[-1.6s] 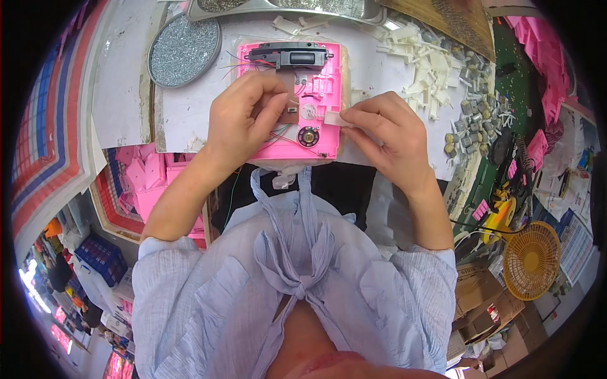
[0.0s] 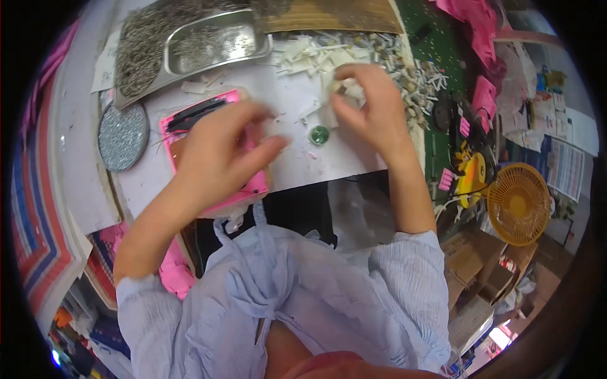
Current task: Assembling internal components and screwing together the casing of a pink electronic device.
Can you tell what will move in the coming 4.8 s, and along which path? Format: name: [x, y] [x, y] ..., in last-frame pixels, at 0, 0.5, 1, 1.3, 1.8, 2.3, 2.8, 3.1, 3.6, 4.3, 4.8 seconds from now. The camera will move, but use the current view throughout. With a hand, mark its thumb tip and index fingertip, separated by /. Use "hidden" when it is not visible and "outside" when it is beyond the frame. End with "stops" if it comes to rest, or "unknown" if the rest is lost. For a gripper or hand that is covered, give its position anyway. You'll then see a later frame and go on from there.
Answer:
small silver motor: [349, 89] [311, 132] [341, 128] [351, 134] [358, 126] [316, 143] [266, 167] [257, 167] [259, 181] [247, 181] [247, 128]
left hand: [273, 147]/[261, 124] [306, 122]/[304, 145] [308, 3]/outside [309, 7]/[300, 4] outside [277, 115]/[278, 108] [249, 190]/[243, 170] [247, 190]/[238, 167] [240, 188]/[235, 180] [232, 191]/[223, 182] [192, 156]/[185, 142]
right hand: [341, 98]/[345, 79] [314, 144]/[320, 124] [358, 141]/[359, 135] [368, 148]/[367, 143] [357, 144]/[364, 133] [330, 141]/[317, 126] [270, 185]/[258, 152] [262, 185]/[249, 152] [266, 192]/[250, 168] [258, 190]/[242, 178] [256, 137]/[247, 116]

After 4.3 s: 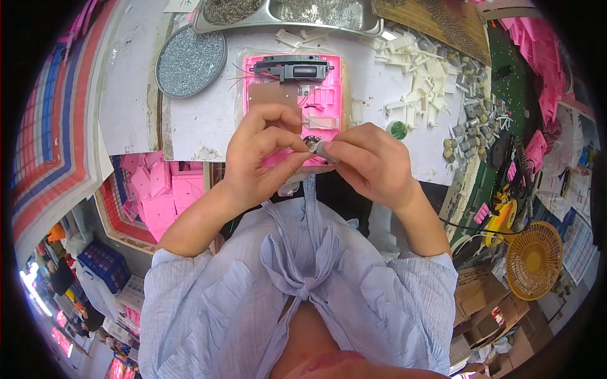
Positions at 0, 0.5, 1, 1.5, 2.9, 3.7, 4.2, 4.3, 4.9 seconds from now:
small silver motor: [324, 150] [337, 98] [329, 96] hidden [325, 96] stops
black soldering iron: [522, 165] [522, 165] [522, 165] [522, 165] [522, 165] [522, 165] [524, 201] [518, 203] [392, 151]
left hand: [302, 154]/[301, 142] [264, 106]/[263, 89] [265, 121]/[265, 114] [263, 118]/[260, 111] [312, 82]/[313, 78] [312, 104]/[310, 97] [306, 108]/[305, 101] stops
right hand: [330, 162]/[326, 144] [343, 110]/[343, 86] [336, 102]/[336, 88] [283, 102]/[279, 89] [325, 88]/[331, 78] [515, 192]/[510, 187] [528, 225]/[529, 217] [517, 224]/[519, 218] [378, 165]/[386, 146]

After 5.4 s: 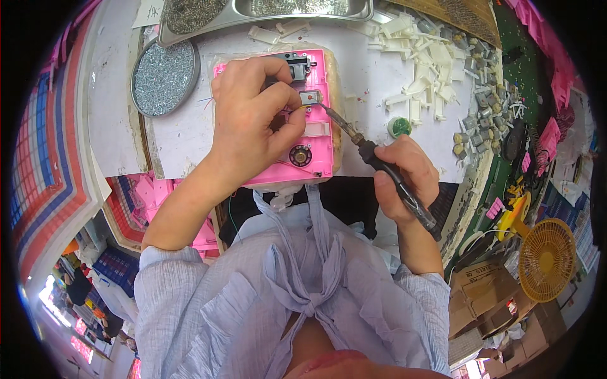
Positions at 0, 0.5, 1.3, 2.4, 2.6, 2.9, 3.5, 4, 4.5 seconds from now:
black soldering iron: [384, 168] [384, 169] [384, 168] [384, 159] [383, 159] [379, 162] [394, 160] [406, 162] [377, 114]
left hand: [294, 114]/[291, 108] [293, 112]/[290, 106] [293, 113]/[290, 107] [299, 103]/[300, 93] [300, 103]/[300, 95] [300, 102]/[301, 95] [301, 104]/[300, 98] [258, 94]/[240, 78] [264, 93]/[259, 84]
right hand: [374, 170]/[382, 150] [373, 171]/[382, 151] [374, 171]/[382, 151] [374, 159]/[382, 138] [372, 158]/[379, 139] [367, 159]/[369, 142] [383, 159]/[387, 143] [395, 162]/[403, 143] [353, 132]/[365, 96]

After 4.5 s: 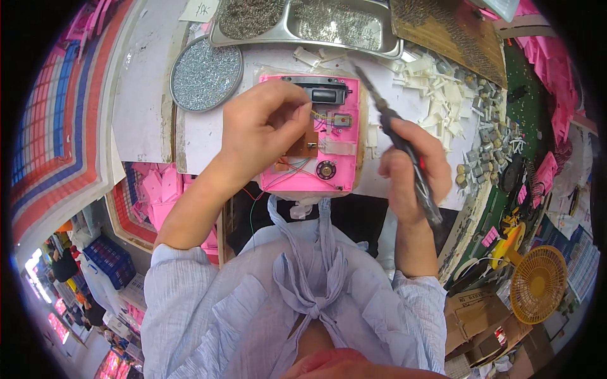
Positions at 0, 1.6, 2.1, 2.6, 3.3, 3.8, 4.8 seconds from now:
black soldering iron: [399, 140] [371, 171] [370, 167] [371, 168] [371, 169] [372, 164] [372, 162]
right hand: [378, 153]/[392, 124] [362, 172]/[359, 155] [358, 169]/[353, 152] [358, 170]/[354, 153] [360, 169]/[358, 153] [360, 162]/[357, 145] [359, 161]/[357, 143]

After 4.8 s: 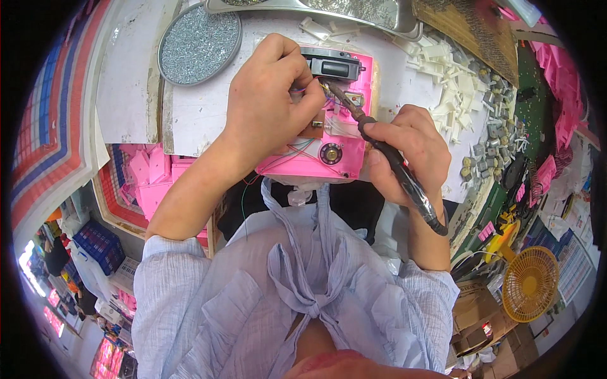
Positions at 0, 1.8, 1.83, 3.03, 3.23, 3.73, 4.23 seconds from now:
black soldering iron: [385, 150] [415, 134] [414, 134] [414, 194] [415, 195] [442, 212] [447, 211]
left hand: [314, 86]/[301, 85] [331, 120]/[330, 112] [331, 120]/[329, 112] [318, 140]/[327, 131] stops
right hand: [369, 147]/[371, 128] [351, 121]/[362, 83] [350, 119]/[361, 82] [392, 189]/[392, 171] [393, 189]/[394, 171] [409, 199]/[413, 181] [401, 196]/[403, 180]

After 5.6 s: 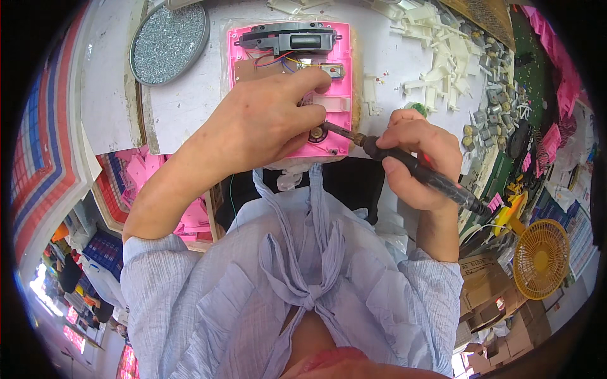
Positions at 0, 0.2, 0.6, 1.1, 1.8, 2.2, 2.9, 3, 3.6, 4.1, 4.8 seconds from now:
black soldering iron: [405, 164] [408, 167] [516, 204] [546, 207] [545, 172] [545, 172] hidden hidden hidden hidden hidden
left hand: [304, 125]/[310, 116] [303, 125]/[309, 117] [297, 127]/[300, 116] [292, 119]/[301, 110] [286, 132]/[308, 112] [280, 133]/[301, 115] [310, 85]/[316, 67] [308, 84]/[312, 69] [305, 62]/[308, 41] [303, 66]/[306, 41] [337, 49]/[344, 25]
right hand: [386, 159]/[383, 139] [393, 163]/[395, 140] [517, 200]/[515, 181] [550, 202]/[550, 199] [330, 145]/[344, 134] [322, 129]/[337, 124] [337, 74]/[344, 72] [324, 83]/[336, 82] [553, 64]/[563, 73] [564, 86]/[571, 95] unknown

